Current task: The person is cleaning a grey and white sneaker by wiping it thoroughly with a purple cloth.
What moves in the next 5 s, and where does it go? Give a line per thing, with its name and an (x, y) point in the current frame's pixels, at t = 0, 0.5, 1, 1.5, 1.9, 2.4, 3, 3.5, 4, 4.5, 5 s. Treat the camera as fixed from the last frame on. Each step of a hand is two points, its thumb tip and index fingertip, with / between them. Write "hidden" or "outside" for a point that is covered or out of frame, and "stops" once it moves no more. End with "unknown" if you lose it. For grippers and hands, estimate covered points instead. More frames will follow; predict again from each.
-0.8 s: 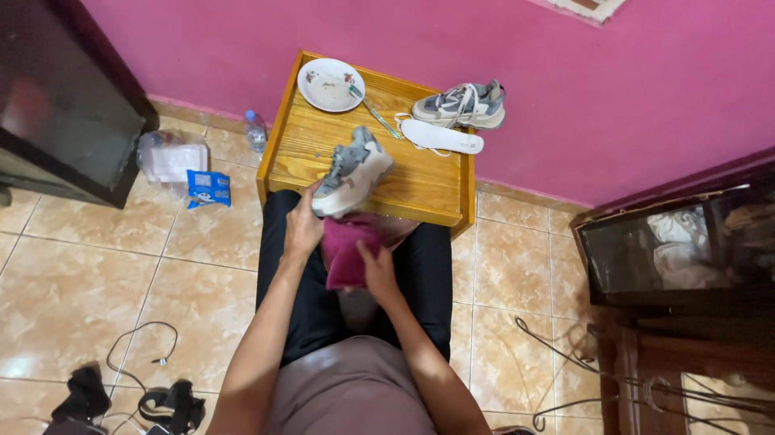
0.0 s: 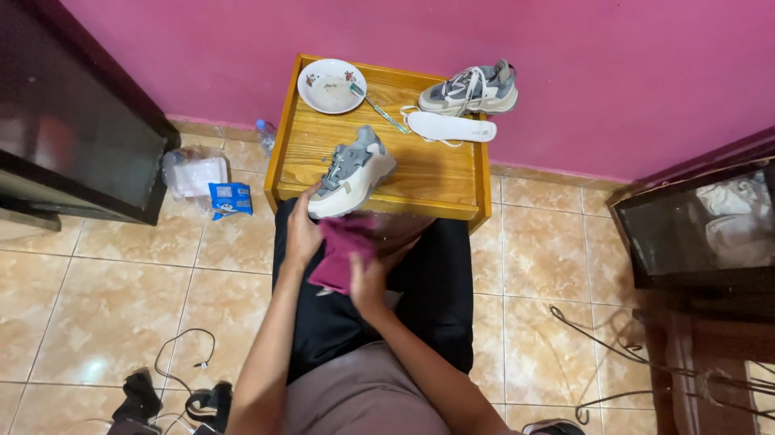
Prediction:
grey and white unlaced sneaker: (352, 175) (348, 167) (355, 164) (352, 182) (336, 192) (344, 197) (345, 189) (344, 193) (354, 195) (344, 175) (343, 170)
purple cloth: (343, 251) (421, 168) (411, 203) (381, 185) (409, 201) (376, 160) (368, 225) (385, 163) (370, 224) (405, 174) (379, 201)
left hand: (336, 218)/(322, 181) (358, 191)/(357, 143) (376, 167)/(368, 162) (345, 159)/(338, 174) (298, 176)/(298, 178) (323, 184)/(323, 188) (338, 173)/(329, 188) (327, 176)/(329, 184) (357, 184)/(349, 191) (364, 192)/(343, 179) (361, 207)/(326, 177)
right hand: (354, 254)/(355, 247) (417, 173)/(424, 166) (420, 213)/(423, 215) (380, 210)/(368, 195) (434, 207)/(437, 200) (377, 183)/(385, 159) (395, 241)/(405, 239) (388, 167)/(396, 167) (373, 238)/(367, 230) (418, 176)/(420, 176) (379, 210)/(374, 205)

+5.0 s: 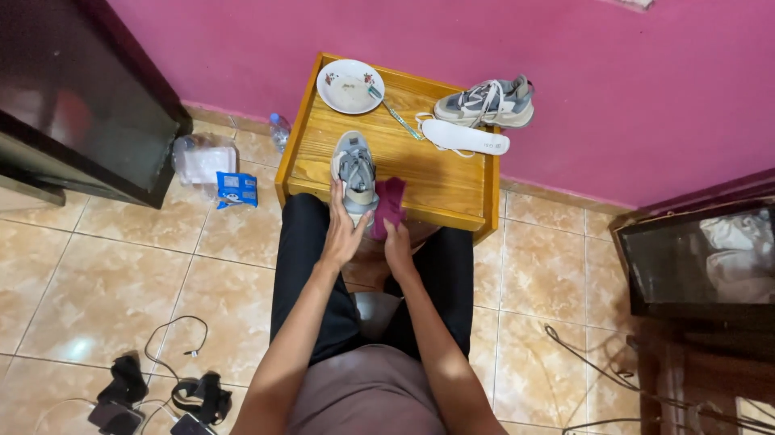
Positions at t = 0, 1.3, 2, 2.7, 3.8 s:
purple cloth: (387, 207) (377, 237) (382, 231) (443, 210) (463, 166)
left hand: (370, 211)/(338, 178) (363, 211)/(341, 180) (362, 211)/(356, 187) (352, 186)/(345, 171) (330, 168)/(332, 131)
right hand: (386, 216)/(381, 210) (393, 238)/(393, 238) (386, 236)/(392, 235) (462, 208)/(469, 199) (333, 240)/(361, 203)

